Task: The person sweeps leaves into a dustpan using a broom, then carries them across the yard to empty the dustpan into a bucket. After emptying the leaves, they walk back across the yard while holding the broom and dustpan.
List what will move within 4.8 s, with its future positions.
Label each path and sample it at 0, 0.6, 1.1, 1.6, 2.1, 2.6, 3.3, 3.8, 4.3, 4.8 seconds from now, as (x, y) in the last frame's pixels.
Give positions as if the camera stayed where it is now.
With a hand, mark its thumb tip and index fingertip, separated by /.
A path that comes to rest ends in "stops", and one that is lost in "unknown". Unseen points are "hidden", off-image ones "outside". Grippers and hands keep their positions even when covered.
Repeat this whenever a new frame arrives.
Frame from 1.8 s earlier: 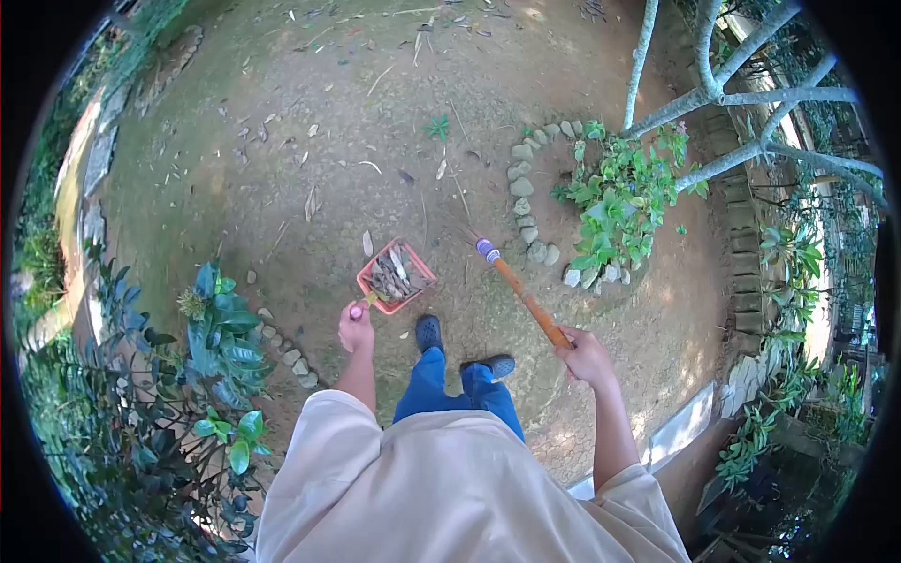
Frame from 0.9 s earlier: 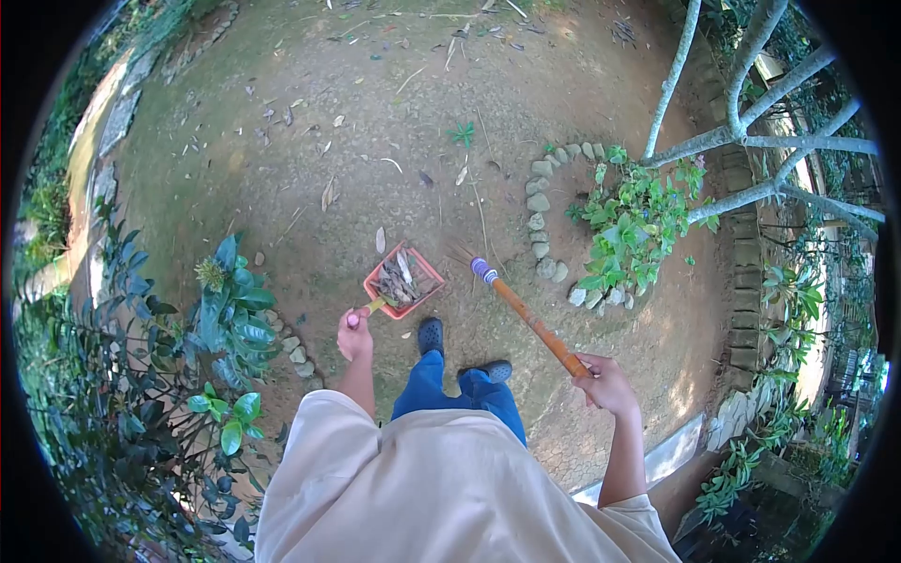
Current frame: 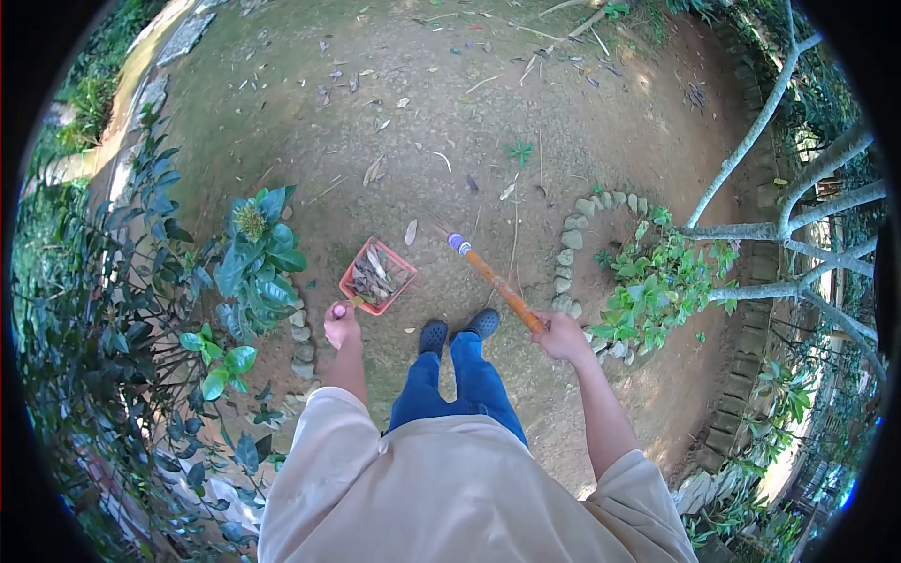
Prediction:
orange long-handled dustpan: (377, 277) (387, 272) (429, 227) (451, 194) (452, 197) (453, 200) (445, 205) (437, 225) (437, 245) (412, 295)
stick broom with orange handle: (487, 273) (500, 290) (551, 244) (564, 197) (581, 201) (574, 189) (584, 211) (559, 217) (568, 263) (555, 292)
pile of dry leaves: (377, 276) (387, 270) (429, 227) (451, 193) (452, 196) (453, 199) (445, 204) (437, 224) (436, 243) (413, 293)
left hand: (350, 306)/(337, 305) (349, 302)/(337, 296) (385, 251)/(372, 246) (419, 218)/(406, 215) (419, 225)/(405, 223) (423, 224)/(408, 225) (417, 240)/(403, 239) (411, 257)/(398, 256) (408, 275)/(396, 273) (378, 343)/(365, 344)
right hand: (536, 337)/(535, 313) (564, 367)/(564, 341) (600, 328)/(603, 304) (609, 257)/(606, 243) (653, 264)/(646, 245) (628, 249)/(625, 230) (663, 274)/(656, 254) (621, 275)/(617, 253) (649, 327)/(641, 301) (632, 352)/(627, 323)

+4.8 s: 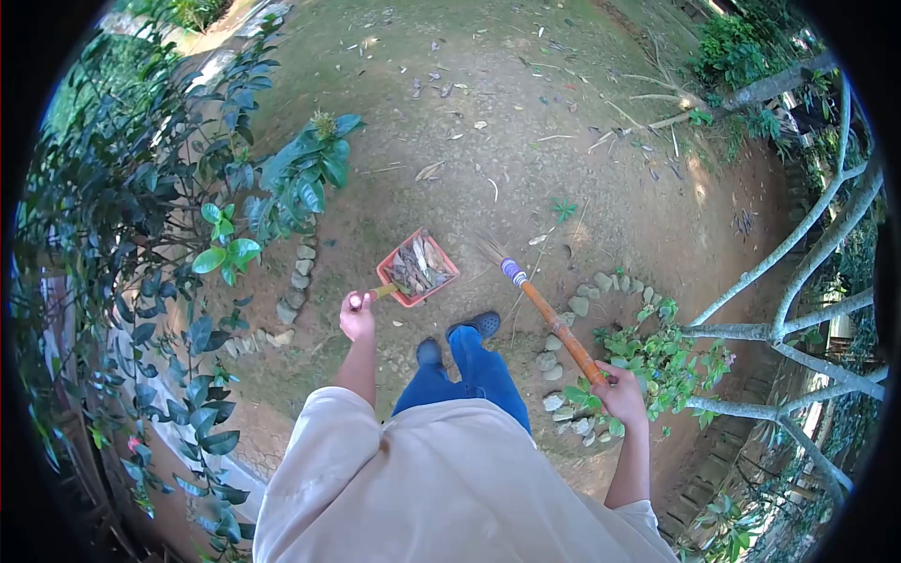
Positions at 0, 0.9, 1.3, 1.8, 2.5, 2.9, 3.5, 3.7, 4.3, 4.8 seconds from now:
orange long-handled dustpan: (417, 270) (379, 368) (383, 377) (370, 375) (401, 349) (451, 305) (511, 249) (517, 237) (511, 210) (517, 204)
stick broom with orange handle: (543, 308) (496, 353) (472, 395) (474, 411) (524, 389) (598, 350) (632, 303) (630, 293) (604, 269) (593, 272)
pile of dry leaves: (418, 269) (379, 367) (383, 376) (370, 374) (401, 348) (452, 303) (512, 247) (517, 236) (513, 209) (518, 204)
left hand: (368, 297)/(356, 294) (351, 405)/(342, 406) (359, 408)/(349, 409) (349, 408)/(340, 405) (362, 375)/(351, 369) (406, 321)/(396, 315) (475, 253)/(466, 244) (485, 239)/(477, 230) (486, 211)/(480, 203) (494, 200)/(482, 195)
right hand: (595, 391)/(599, 364) (549, 405)/(549, 379) (529, 442)/(527, 420) (536, 475)/(539, 449) (560, 464)/(570, 440) (610, 423)/(619, 406) (638, 363)/(643, 352) (636, 353)/(642, 344) (607, 324)/(614, 321) (602, 343)/(608, 339)

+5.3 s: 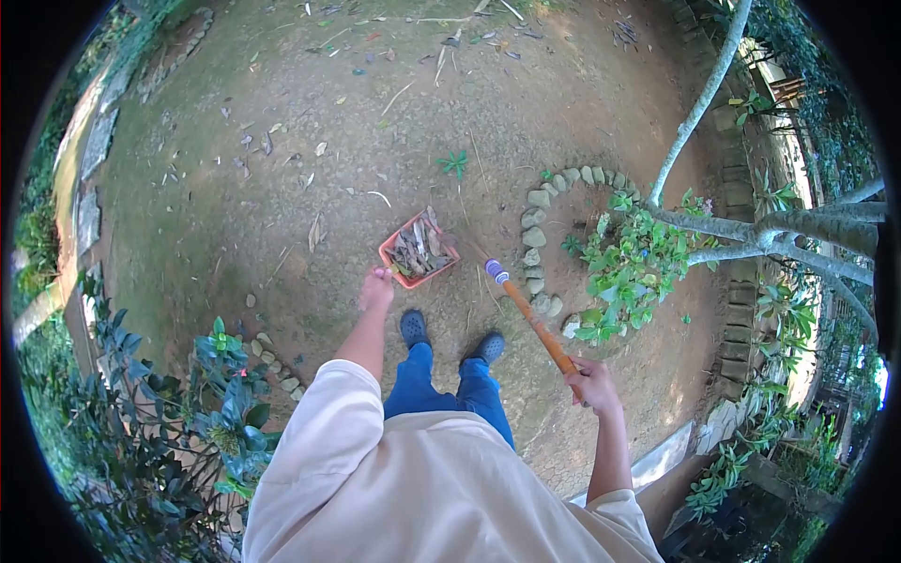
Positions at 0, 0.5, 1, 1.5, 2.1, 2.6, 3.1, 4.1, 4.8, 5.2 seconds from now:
stick broom with orange handle: (524, 307) (555, 309) (550, 314) (566, 286) (554, 298) (524, 286) (535, 297) (529, 305) (530, 309) (534, 290)
left hand: (388, 270)/(376, 268) (395, 275)/(383, 271) (394, 275)/(381, 273) (390, 280)/(376, 275) (392, 282)/(377, 274) (392, 285)/(376, 277) stops
right hand: (570, 379)/(573, 359) (593, 391)/(597, 369) (585, 389)/(587, 370) (591, 364)/(597, 345) (599, 376)/(602, 354) (560, 357)/(563, 335) (580, 377)/(583, 354) (580, 388)/(582, 362) (580, 388)/(582, 366) (573, 370)/(576, 347)

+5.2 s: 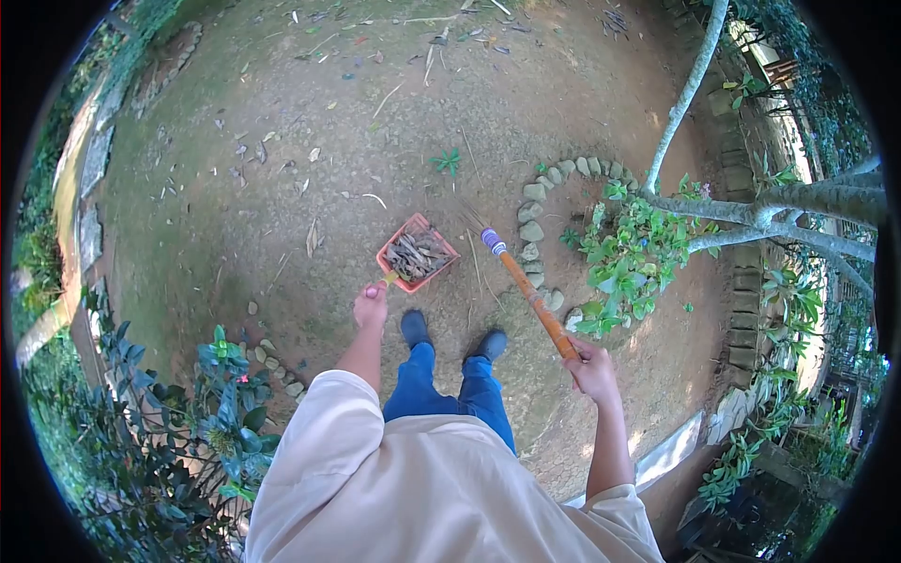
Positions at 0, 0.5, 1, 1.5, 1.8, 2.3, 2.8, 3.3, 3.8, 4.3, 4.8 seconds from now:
orange long-handled dustpan: (415, 255) (405, 257) (373, 272) (327, 280) (302, 283) (297, 283) (299, 285) (310, 309) (360, 404) (451, 492) (519, 523)
stick broom with orange handle: (524, 283) (506, 302) (480, 273) (385, 223) (324, 184) (319, 185) (302, 172) (280, 208) (305, 333) (383, 473) outside
pile of dry leaves: (415, 256) (403, 260) (372, 273) (326, 283) (302, 285) (298, 284) (301, 286) (312, 307) (361, 403) (450, 491) (518, 523)
left hand: (384, 285)/(370, 285) (373, 292)/(361, 291) (346, 313)/(338, 314) (319, 334)/(317, 339) (314, 330)/(312, 340) (320, 326)/(319, 336) (326, 329)/(326, 339) (356, 361)/(357, 368) (423, 435)/(425, 436) (509, 486)/(511, 484) (566, 498)/(568, 493)
right hand: (567, 364)/(570, 340) (575, 385)/(576, 359) (555, 359)/(555, 329) (473, 270)/(466, 241) (407, 182)/(396, 167) (387, 145)/(374, 143) (383, 111)/(368, 111) (347, 145)/(332, 143) (346, 257)/(326, 251) (390, 428)/(368, 426) (446, 552)/(444, 551)

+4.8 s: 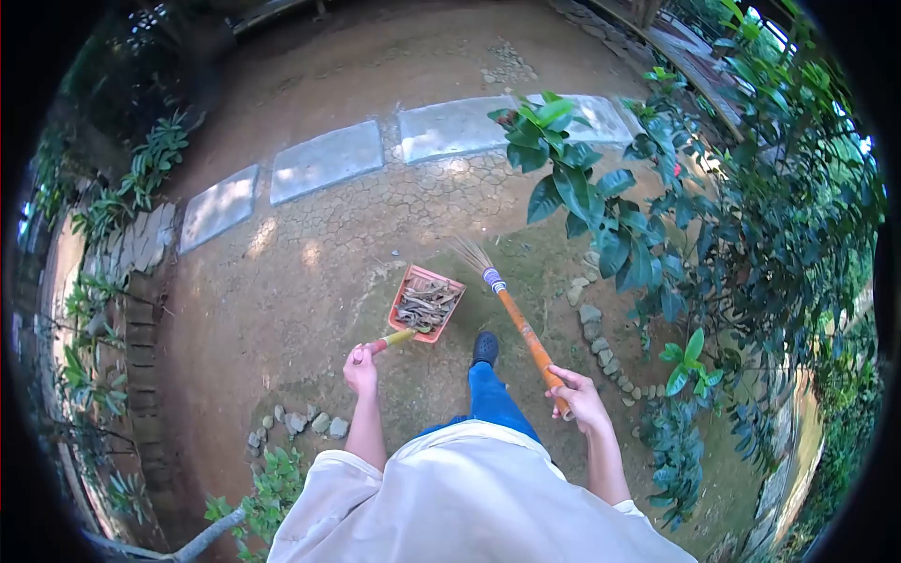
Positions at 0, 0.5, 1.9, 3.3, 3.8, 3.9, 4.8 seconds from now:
orange long-handled dustpan: (425, 305) (357, 239) (254, 107) (246, 45) (233, 43) (230, 45) (213, 45)
stick broom with orange handle: (517, 317) (415, 191) (281, 62) (258, 18) (252, 22) (250, 23) (229, 24)
pile of dry leaves: (427, 305) (359, 238) (255, 107) (246, 45) (233, 43) (230, 45) (213, 44)
left hand: (368, 347)/(363, 345) (298, 287)/(298, 290) (218, 136)/(218, 141) (223, 59)/(222, 63) (216, 54)/(215, 57) (215, 55)/(214, 58) (199, 52)/(199, 56)
right hand: (554, 392)/(550, 367) (450, 225)/(439, 222) (285, 55)/(286, 52) (262, 15)/(262, 8) (255, 18)/(255, 12) (253, 18)/(253, 12) (231, 19)/(233, 14)

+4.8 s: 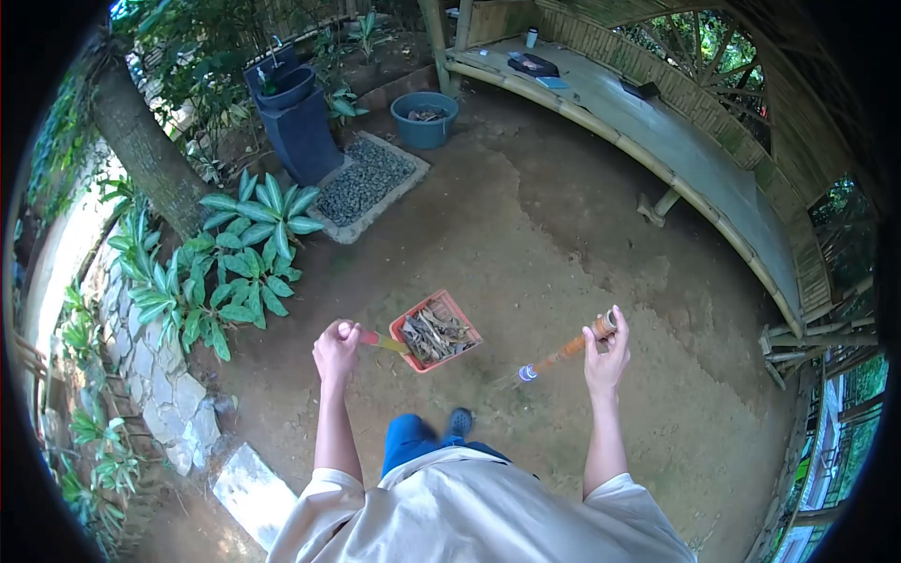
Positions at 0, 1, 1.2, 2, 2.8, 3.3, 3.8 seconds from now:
orange long-handled dustpan: (434, 332) (415, 101) (418, 85) (420, 51) (415, 52) (419, 33) (421, 28)
stick broom with orange handle: (560, 355) (484, 93) (477, 77) (467, 41) (458, 30) stops
pile of dry leaves: (435, 334) (415, 95) (418, 80) (420, 47) (417, 48) (422, 31) (426, 30)
left hand: (357, 328)/(351, 328) (375, 91)/(369, 96) (379, 75)/(373, 81) (388, 43)/(382, 48) (404, 45)/(401, 47) (420, 34)/(419, 32) (421, 36)/(423, 34)
right hand: (588, 331)/(615, 308) (500, 81)/(517, 69) (490, 67)/(503, 55) (475, 35)/(483, 27) (464, 25)/(471, 20) stops

